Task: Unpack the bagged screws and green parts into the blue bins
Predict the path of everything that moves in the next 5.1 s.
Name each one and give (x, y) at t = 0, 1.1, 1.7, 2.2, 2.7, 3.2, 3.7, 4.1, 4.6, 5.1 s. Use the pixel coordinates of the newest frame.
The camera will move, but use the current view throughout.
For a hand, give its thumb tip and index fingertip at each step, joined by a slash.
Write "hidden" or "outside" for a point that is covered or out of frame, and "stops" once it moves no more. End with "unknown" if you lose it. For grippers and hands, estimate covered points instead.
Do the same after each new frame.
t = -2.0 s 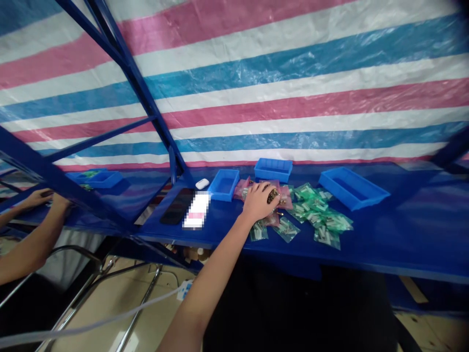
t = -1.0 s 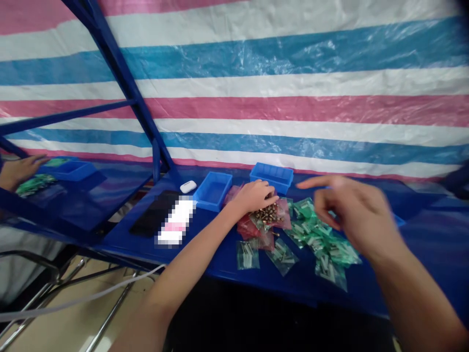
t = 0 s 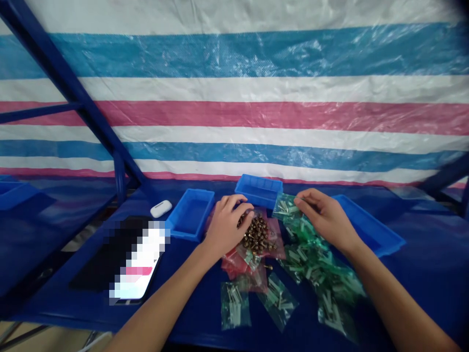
blue plastic bin: (365, 227) (365, 227) (352, 228) (355, 228) (315, 198) (314, 196) (314, 197) (313, 198) (311, 197) (307, 195)
blue plastic bin: (191, 214) (191, 214) (191, 214) (191, 214) (191, 214) (191, 214) (183, 212) (188, 207) (205, 193) (201, 198)
small green bag of parts: (287, 206) (267, 200) (338, 206) (312, 200) (290, 194) stops
left hand: (251, 213)/(255, 210) (247, 209)/(257, 203) (250, 216)/(259, 213) (246, 212)/(253, 210) (245, 209)/(249, 209) (244, 210)/(249, 209) (224, 200)/(221, 193) (216, 203)/(217, 198) (217, 202)/(225, 196) (216, 206)/(233, 190)
right hand: (295, 201)/(296, 204) (285, 207)/(274, 206) (338, 192)/(341, 206) (320, 209)/(323, 205) (300, 210)/(300, 198) (300, 209)/(299, 203) (295, 208)/(289, 203) (289, 210)/(285, 201) (282, 214)/(281, 193) (278, 213)/(272, 198)

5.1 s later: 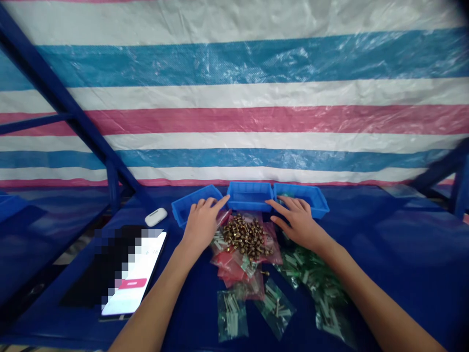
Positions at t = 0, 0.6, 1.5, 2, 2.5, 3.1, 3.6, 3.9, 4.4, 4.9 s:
brass screw: hidden hidden hidden hidden hidden (268, 220) (266, 209) (252, 197) stops
left hand: (212, 213)/(228, 195) (217, 215)/(231, 197) (221, 215)/(234, 199) (260, 242)/(264, 219) (269, 266)/(272, 233) (268, 258)/(266, 225) (271, 258)/(266, 223) (267, 251)/(264, 221) (265, 249)/(262, 220) (265, 248)/(263, 220)
right hand: (274, 217)/(267, 202) (283, 215)/(271, 202) (278, 218)/(269, 203) (268, 236)/(263, 236) (274, 230)/(270, 231) (275, 223)/(268, 219) (271, 218)/(265, 210) (273, 213)/(268, 206) (272, 229)/(270, 227) (273, 227)/(279, 231)

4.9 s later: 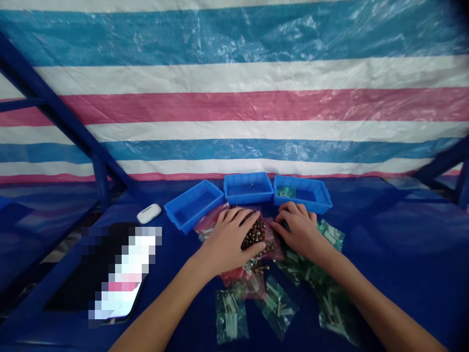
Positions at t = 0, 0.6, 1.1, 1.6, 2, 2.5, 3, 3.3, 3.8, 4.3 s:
pink bag of screws: (273, 240) (273, 233) (279, 208) (252, 208) (252, 213) (250, 219) (258, 243) (263, 210) (264, 230) (289, 207)
left hand: (265, 245)/(263, 215) (266, 245)/(263, 214) (259, 230)/(259, 211) (243, 210)/(248, 208) (242, 208)/(244, 210) (248, 214)/(246, 217) (261, 232)/(256, 238) (248, 210)/(253, 215) (251, 218)/(242, 238) (222, 197)/(245, 199)
right hand: (273, 222)/(279, 226) (275, 220)/(280, 229) (295, 199)/(296, 208) (267, 228)/(259, 220) (262, 232)/(258, 227) (266, 225)/(266, 239) (265, 235)/(253, 231) (279, 215)/(273, 219) (273, 224)/(266, 225) (297, 205)/(294, 211)

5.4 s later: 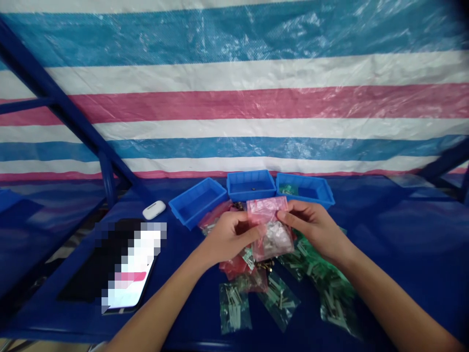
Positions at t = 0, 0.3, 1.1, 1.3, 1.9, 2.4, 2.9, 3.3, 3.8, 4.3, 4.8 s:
pink bag of screws: (270, 228) (264, 228) (257, 209) (254, 217) (236, 195) (199, 194) (202, 198) stops
left hand: (266, 229)/(261, 237) (254, 212)/(247, 231) (249, 208)/(249, 218) (253, 213)/(246, 215) (228, 193)/(225, 199) (191, 190)/(185, 175) (189, 192)/(187, 194) (193, 200)/(195, 206) (198, 194)/(191, 184) (208, 196)/(204, 203) (229, 200)/(230, 196)
right hand: (281, 214)/(282, 222) (280, 213)/(281, 227) (269, 225)/(266, 231) (270, 230)/(271, 237) (281, 205)/(277, 210) (283, 205)/(277, 213) (282, 206)/(277, 215) (280, 208)/(276, 217) (280, 208)/(276, 218) (272, 223)/(269, 225) (273, 236)/(272, 237)

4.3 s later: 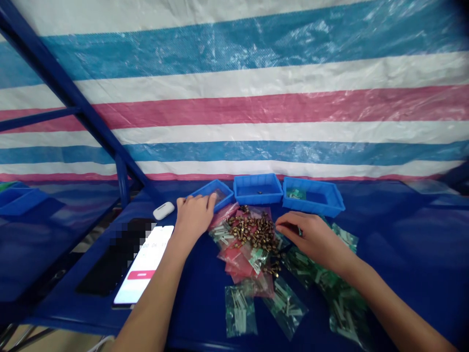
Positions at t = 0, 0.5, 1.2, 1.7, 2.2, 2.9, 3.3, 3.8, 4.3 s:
brass screw: hidden hidden hidden (270, 227) (271, 197) (249, 187) stops
small green bag of parts: hidden hidden hidden hidden hidden hidden hidden (289, 233) (287, 208)
left hand: (215, 198)/(211, 205) (236, 203)/(236, 199) (263, 231)/(267, 228) (265, 231)/(269, 231) (255, 219)/(258, 212) (248, 214)/(250, 211) (250, 215)/(252, 214) (253, 218)/(254, 217) (254, 217)/(257, 207)
right hand: (279, 228)/(276, 229) (280, 241)/(278, 241) (273, 233)/(266, 213) (272, 234)/(271, 227) (278, 204)/(276, 195) (277, 224)/(267, 221) (280, 234)/(288, 237) (281, 229)/(285, 237) (294, 208)/(296, 213)

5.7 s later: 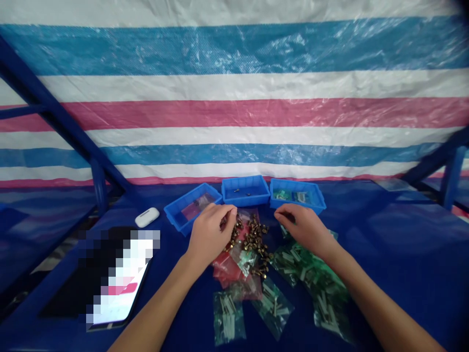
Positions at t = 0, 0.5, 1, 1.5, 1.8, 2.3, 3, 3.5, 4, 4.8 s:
small green bag of parts: (286, 232) (286, 230) (272, 211) (249, 218) (254, 228) (251, 231) (291, 196) stops
brass screw: hidden hidden hidden hidden hidden hidden hidden (267, 229) (264, 205) (251, 194)
left hand: (234, 214)/(238, 212) (234, 214)/(238, 213) (237, 216)/(242, 214) (249, 223)/(246, 227) (251, 230)/(249, 229) (239, 223)/(246, 227) (231, 209)/(235, 208) (233, 213)/(240, 211) (229, 210)/(234, 211) (230, 212)/(234, 212)
right hand: (277, 214)/(276, 218) (282, 236)/(284, 227) (280, 208)/(276, 208) (267, 221)/(257, 214) (264, 227)/(255, 223) (262, 231)/(254, 230) (272, 217)/(268, 216) (270, 228)/(271, 229) (273, 216)/(264, 209) (299, 246)/(290, 234)

